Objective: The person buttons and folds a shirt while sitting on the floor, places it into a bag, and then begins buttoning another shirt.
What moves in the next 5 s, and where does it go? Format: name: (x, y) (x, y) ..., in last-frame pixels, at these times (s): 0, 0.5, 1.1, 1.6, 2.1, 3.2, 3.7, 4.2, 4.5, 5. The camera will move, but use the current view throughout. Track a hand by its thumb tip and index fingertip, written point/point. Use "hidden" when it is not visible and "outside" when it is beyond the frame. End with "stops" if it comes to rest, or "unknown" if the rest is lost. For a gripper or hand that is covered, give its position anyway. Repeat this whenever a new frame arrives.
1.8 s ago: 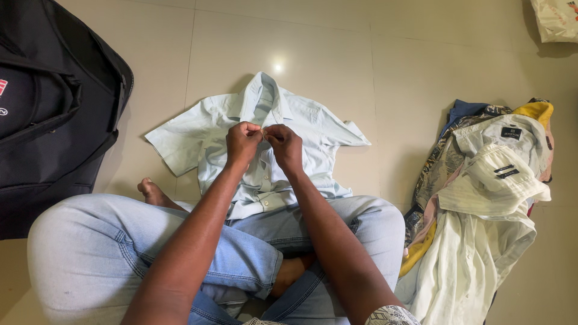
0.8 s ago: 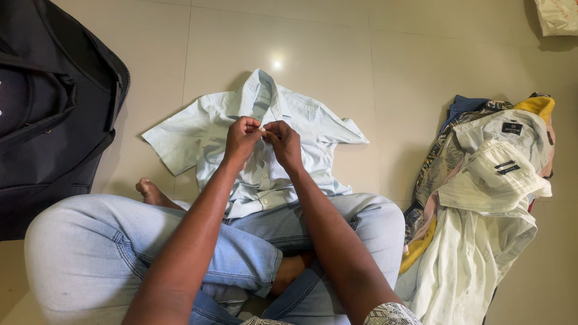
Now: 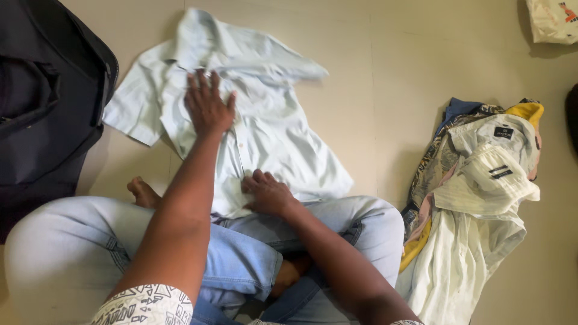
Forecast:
light blue short-sleeved shirt: (239, 122) (252, 106) (258, 98) (232, 139) (257, 106) (265, 77) (270, 88) (266, 87) (270, 89) (267, 99)
left hand: (234, 92)/(212, 70) (215, 102)/(204, 85) (181, 139)/(172, 133) (73, 127)/(87, 117) (186, 19)/outside (188, 87)/(167, 74) (211, 148)/(168, 102) (225, 155)/(227, 140) (219, 148)/(223, 139) (248, 173)/(260, 159)
right hand: (251, 207)/(251, 186) (295, 151)/(303, 138) (321, 139)/(323, 129) (303, 210)/(298, 203) (381, 101)/(395, 96) (364, 111)/(368, 109) (343, 143)/(353, 136) (369, 137)/(374, 142) (386, 124)/(384, 129) (376, 113)/(379, 117)

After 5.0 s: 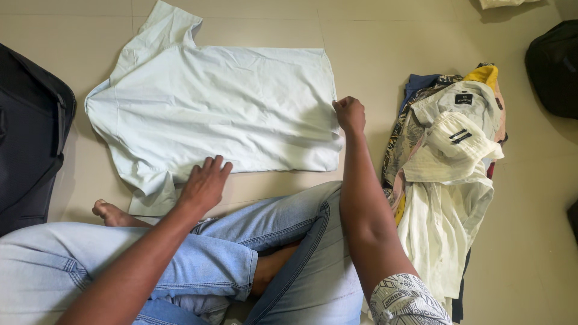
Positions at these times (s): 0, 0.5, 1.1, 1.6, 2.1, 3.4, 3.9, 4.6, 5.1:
light blue short-sleeved shirt: (221, 108) (218, 115) (209, 117) (212, 116) (219, 118) (235, 125) (241, 123) (235, 118) (232, 116)
left hand: (213, 185)/(223, 169) (215, 177)/(220, 174) (236, 185)/(234, 168) (238, 181)/(232, 171) (218, 161)/(192, 133) (107, 97)/(109, 95) (146, 73)/(127, 75) (180, 136)/(160, 106) (172, 131)/(155, 100)
right hand: (335, 104)/(339, 107) (338, 103)/(341, 104) (316, 68)/(321, 71) (326, 43)/(329, 42) (294, 99)/(300, 79) (225, 189)/(224, 165) (226, 188)/(224, 164) (229, 128)/(237, 104) (343, 103)/(356, 96)

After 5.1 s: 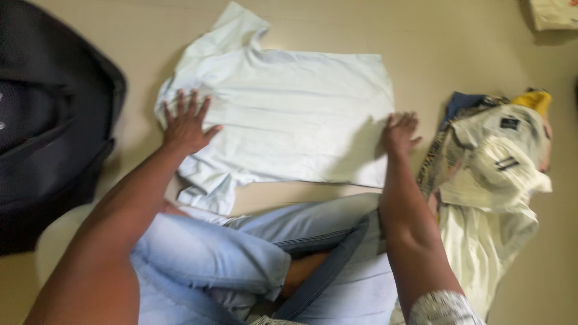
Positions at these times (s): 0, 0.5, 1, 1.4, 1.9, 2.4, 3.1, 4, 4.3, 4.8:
light blue short-sleeved shirt: (275, 117) (288, 121) (278, 112) (272, 110) (274, 108) (274, 110) (276, 111) (267, 108) (268, 107) (275, 109)
left hand: (218, 125)/(206, 94) (201, 156)/(190, 159) (180, 150)/(159, 135) (175, 154)/(193, 146) (176, 138)/(179, 126) (188, 129)/(191, 119) (189, 128)/(192, 129) (188, 133)/(182, 133) (186, 132)/(178, 134) (176, 104)/(169, 104)
right hand: (386, 116)/(400, 110) (293, 183)/(297, 172) (323, 156)/(323, 141) (378, 163)/(370, 162) (385, 149)/(383, 147) (329, 137)/(321, 125) (273, 114)/(264, 105) (375, 135)/(379, 131) (377, 140)/(384, 126) (388, 118)/(392, 113)

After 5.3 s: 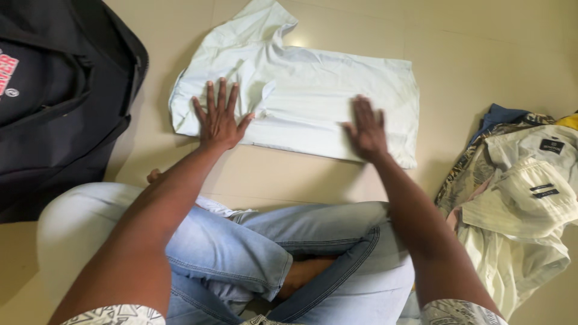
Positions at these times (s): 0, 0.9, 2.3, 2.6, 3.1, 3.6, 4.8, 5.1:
light blue short-sleeved shirt: (294, 99) (294, 100) (291, 103) (287, 110) (289, 122) (286, 114) (284, 125) (279, 122)
left hand: (253, 116)/(234, 85) (250, 84)/(231, 64) (256, 115)/(237, 86) (248, 121)/(221, 93) (242, 109)/(221, 88) (213, 48)/(193, 35) (193, 70)/(199, 92) (190, 84)/(185, 72)
right hand: (345, 124)/(356, 100) (267, 88)/(282, 86) (263, 132)/(265, 106) (257, 140)/(262, 111) (338, 121)/(336, 116) (412, 76)/(417, 78) (407, 137)/(404, 133) (405, 135)/(407, 128)

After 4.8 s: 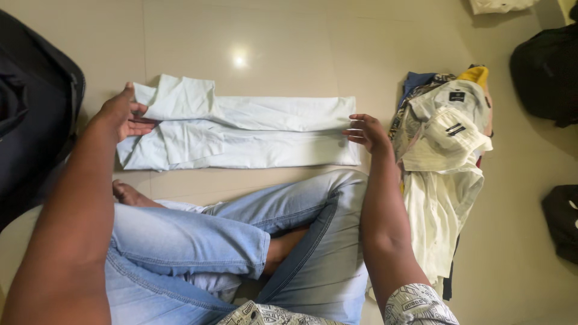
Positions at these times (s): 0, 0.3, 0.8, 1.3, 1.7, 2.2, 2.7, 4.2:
light blue short-sleeved shirt: (239, 129) (233, 128) (242, 130) (249, 135) (235, 129) (248, 127) (253, 126) (246, 126)
left hand: (133, 89)/(145, 111) (133, 103)/(125, 92) (141, 119)/(145, 93) (190, 114)/(169, 87) (201, 120)/(175, 93) (201, 118)/(175, 90) (167, 101)/(157, 94) (195, 106)/(185, 84)
right hand: (354, 120)/(351, 118) (352, 119)/(352, 112) (356, 128)/(358, 116) (324, 114)/(340, 97) (327, 100)/(343, 86) (311, 102)/(325, 84) (244, 136)/(243, 131) (224, 111)/(225, 91)

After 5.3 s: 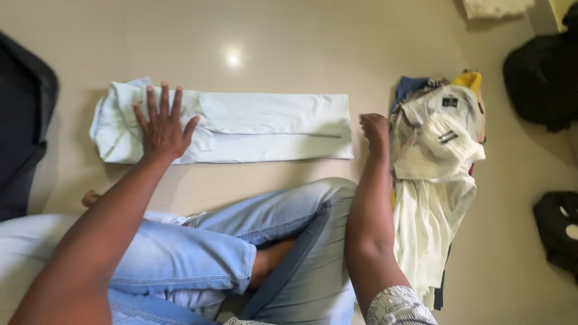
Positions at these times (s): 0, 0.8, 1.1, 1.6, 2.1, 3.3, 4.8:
light blue short-sleeved shirt: (226, 126) (235, 128) (206, 134) (191, 130) (191, 132) (252, 124) (218, 114)
left hand: (197, 123)/(178, 94) (220, 134)/(205, 105) (234, 122)/(236, 112) (218, 116)/(233, 120) (217, 120)/(227, 123) (219, 115)/(231, 112) (184, 109)/(168, 97)
right hand: (362, 116)/(360, 119) (343, 117)/(347, 112) (290, 111)/(295, 100) (262, 111)/(264, 103) (248, 121)/(252, 102) (294, 94)/(294, 87) (227, 120)/(229, 95)

